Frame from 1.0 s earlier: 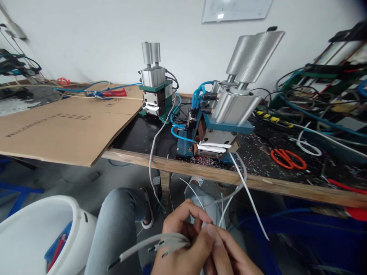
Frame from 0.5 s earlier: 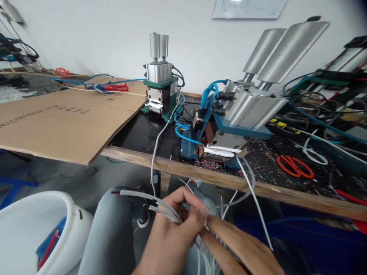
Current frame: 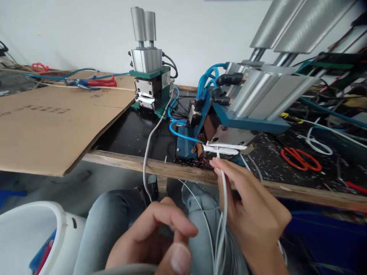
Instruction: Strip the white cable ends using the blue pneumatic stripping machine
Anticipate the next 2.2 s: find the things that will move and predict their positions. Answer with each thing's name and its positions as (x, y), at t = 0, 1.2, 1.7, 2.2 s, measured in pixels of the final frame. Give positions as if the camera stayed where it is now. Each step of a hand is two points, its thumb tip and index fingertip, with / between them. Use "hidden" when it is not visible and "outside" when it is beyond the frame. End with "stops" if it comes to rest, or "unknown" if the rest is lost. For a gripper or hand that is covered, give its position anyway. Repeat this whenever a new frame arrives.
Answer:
single white cable: (224, 205) (228, 195) stops
right hand: (222, 172)/(215, 164) (227, 164)/(214, 155) stops

